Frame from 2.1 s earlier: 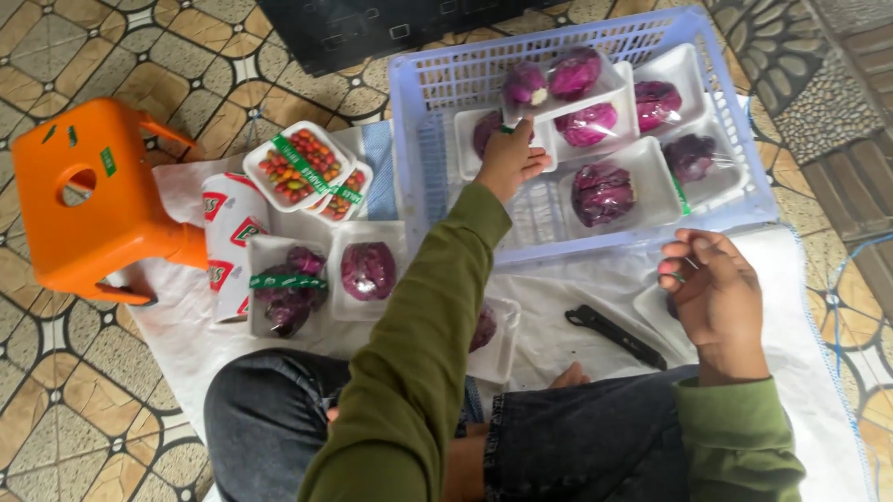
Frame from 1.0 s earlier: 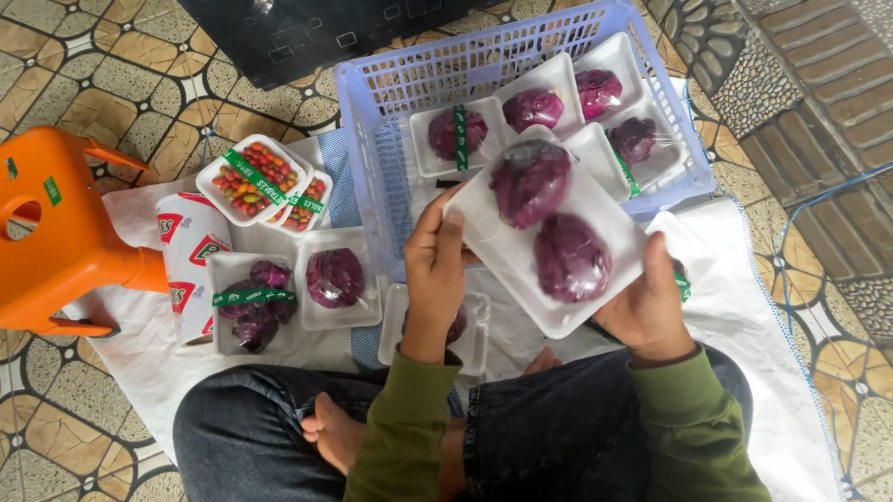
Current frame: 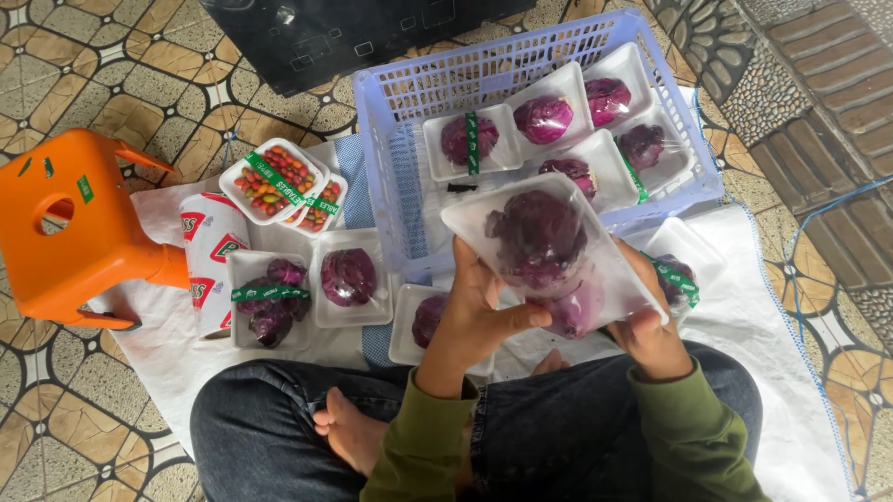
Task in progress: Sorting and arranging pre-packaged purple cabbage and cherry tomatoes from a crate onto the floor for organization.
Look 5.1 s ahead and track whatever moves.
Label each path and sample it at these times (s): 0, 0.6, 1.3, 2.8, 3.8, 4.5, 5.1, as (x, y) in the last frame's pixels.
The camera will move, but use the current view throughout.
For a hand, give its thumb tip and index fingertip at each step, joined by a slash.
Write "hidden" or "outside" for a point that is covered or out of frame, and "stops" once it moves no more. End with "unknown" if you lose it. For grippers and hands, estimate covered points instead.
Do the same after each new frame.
tray of two purple cabbages: (553, 254) (572, 228) (604, 222) (310, 277) (315, 278) (314, 288) (314, 288)
left hand: (563, 325)/(485, 199) (582, 272)/(495, 199) (575, 246)/(518, 188) (285, 264)/(262, 265) (305, 263)/(267, 258) (446, 148)/(419, 158) (430, 150)/(427, 161)
right hand: (663, 327)/(565, 239) (691, 236)/(593, 214) (695, 234)/(618, 220) (615, 267)/(558, 249) (604, 259)/(549, 247) (595, 252)/(552, 236) (579, 250)/(543, 238)

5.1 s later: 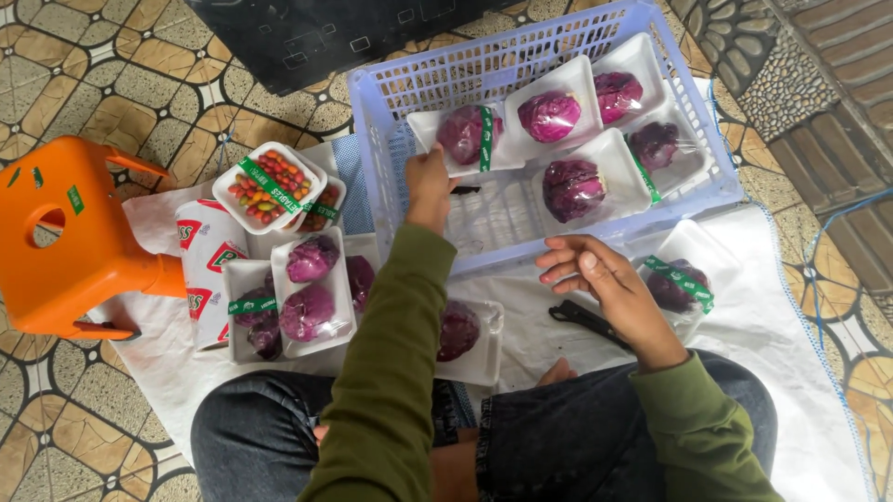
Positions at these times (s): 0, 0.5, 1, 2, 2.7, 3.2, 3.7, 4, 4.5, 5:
green-taped tray of one cabbage: (467, 138) (560, 206) (590, 276) (574, 256) (273, 262) (138, 371) (190, 365) (162, 391) (179, 386) (179, 386)
left hand: (436, 145)/(433, 156) (493, 241)/(499, 220) (537, 286)/(546, 254) (547, 318)/(498, 245) (222, 342)/(226, 278) (114, 384)/(115, 412) (163, 377)/(168, 371) (165, 369)/(94, 409) (504, 196)/(465, 144) (613, 183)/(638, 169)
right hand: (588, 253)/(551, 238) (633, 276)/(614, 211) (589, 326)/(644, 270) (598, 298)/(618, 237) (625, 317)/(592, 253) unknown

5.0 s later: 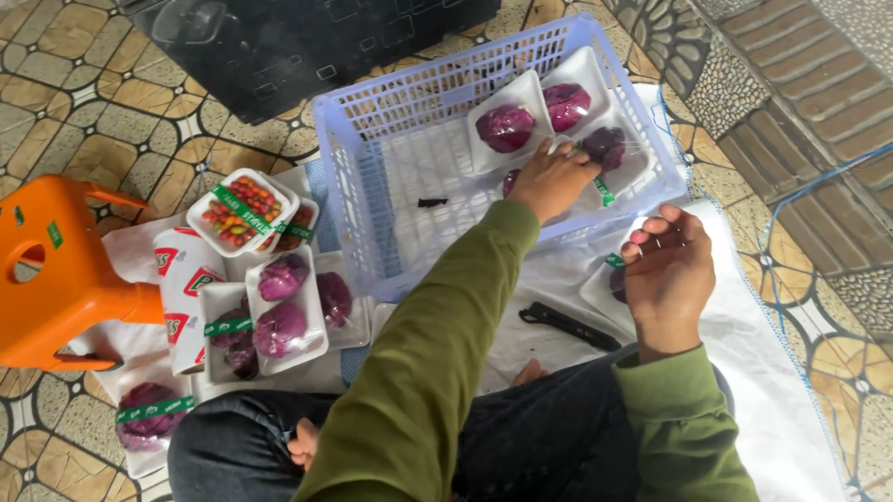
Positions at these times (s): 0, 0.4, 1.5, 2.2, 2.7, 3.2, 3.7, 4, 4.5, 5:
tray of one large dark cabbage: (537, 184) (507, 208) (557, 220) (599, 234) (564, 242) (565, 243) (536, 280) (356, 249) (122, 371) (156, 364)
left hand: (573, 188)/(595, 173) (527, 202)/(537, 182) (471, 186)/(469, 170) (560, 281)/(495, 193) (544, 297)/(461, 202) (507, 274)/(467, 217) (436, 281)/(464, 287) (267, 301)/(300, 303) (65, 439)/(104, 417) (100, 413)/(115, 410)
right hand: (696, 220)/(669, 209) (691, 219)/(664, 209) (647, 245)/(615, 210) (677, 224)/(619, 195) (681, 247)/(618, 197) (666, 240)/(610, 197) (625, 246)/(557, 238) (618, 246)/(580, 235) (612, 266)/(592, 243) (606, 273)/(580, 228)

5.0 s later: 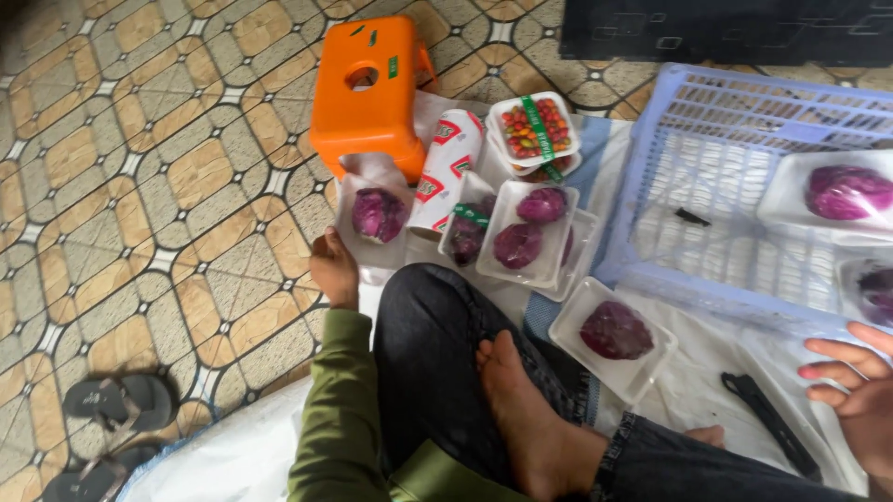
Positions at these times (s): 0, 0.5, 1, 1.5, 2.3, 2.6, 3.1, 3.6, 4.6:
tray of one large dark cabbage: (375, 216) (370, 235) stops
tray of one purple cabbage: (837, 192) (837, 192) (837, 192) (851, 171) outside outside outside outside (569, 205)
left hand: (329, 230)/(334, 234) (558, 173)/(534, 126) (809, 168)/(763, 188) (797, 144)/(743, 196) outside outside outside outside (583, 228)/(503, 163)
right hand: (861, 385)/(856, 321) outside/(836, 317) outside/(860, 309) outside/(845, 298) outside outside outside outside (813, 341)/(725, 298)

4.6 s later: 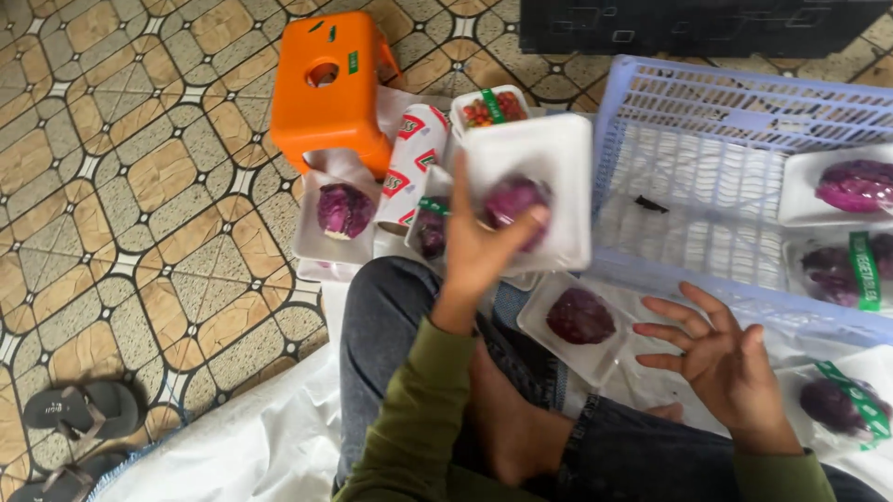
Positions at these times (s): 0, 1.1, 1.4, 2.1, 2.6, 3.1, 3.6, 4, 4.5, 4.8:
tray of one purple cabbage: (526, 195) (423, 206) (434, 213) stops
green-taped tray of small cabbages: (854, 271) (854, 271) (854, 271) (887, 270) (875, 257) (812, 266) (809, 224) (797, 254) (785, 277) (754, 276)
tray of one purple cabbage: (848, 185) (848, 185) (848, 185) (848, 185) (848, 185) (872, 157) (773, 141) stops
left hand: (541, 218)/(466, 156) (453, 166)/(432, 140) (671, 184)/(678, 163) outside (881, 265)/outside (833, 271)/(887, 262) (814, 188)/(826, 183) (779, 162)/(790, 185) (815, 294)/(780, 205) (761, 248)/(726, 219)
right hand: (759, 325)/(681, 287) (745, 314)/(673, 284) (774, 298)/(717, 279) outside outside outside outside outside outside/(832, 296) (861, 312)/(821, 282)

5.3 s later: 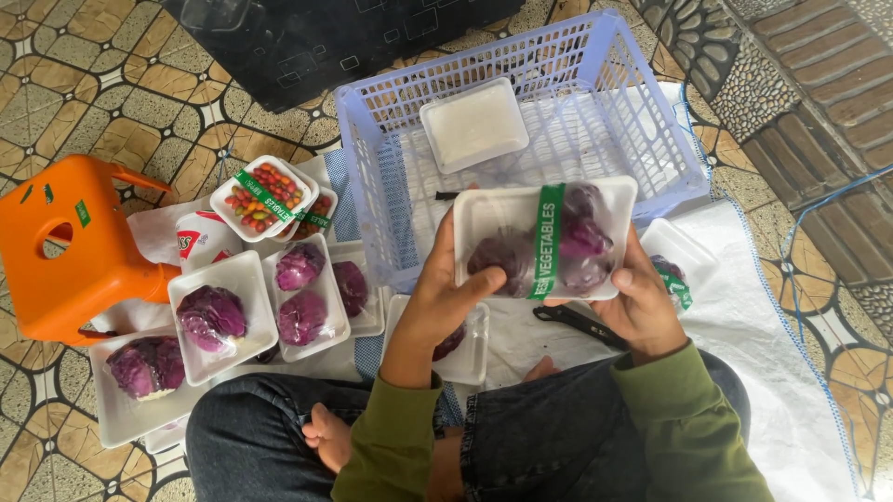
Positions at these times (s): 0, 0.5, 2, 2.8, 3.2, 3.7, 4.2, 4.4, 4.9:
green-taped tray of small cabbages: (543, 241) (594, 304) (759, 271) (751, 278) (741, 281) stops
tray of one purple cabbage: (473, 124) (473, 124) (473, 124) (465, 125) (455, 106) (493, 171) (506, 241) (515, 238) (488, 253)
left hand: (508, 275)/(477, 190) (554, 365)/(545, 270) (501, 261)/(472, 206) (485, 166)/(485, 114) (440, 112)/(442, 87) (432, 179)/(453, 149) (435, 237)/(462, 217) (440, 237)/(471, 207) (484, 279)/(455, 218)
right hand: (613, 274)/(594, 192) (675, 334)/(594, 262) (825, 297)/(776, 279) (819, 316)/(778, 351) (859, 321)/(824, 337) (828, 273)/(772, 296) (529, 332)/(578, 243) (519, 312)/(565, 247) (580, 310)/(555, 265)

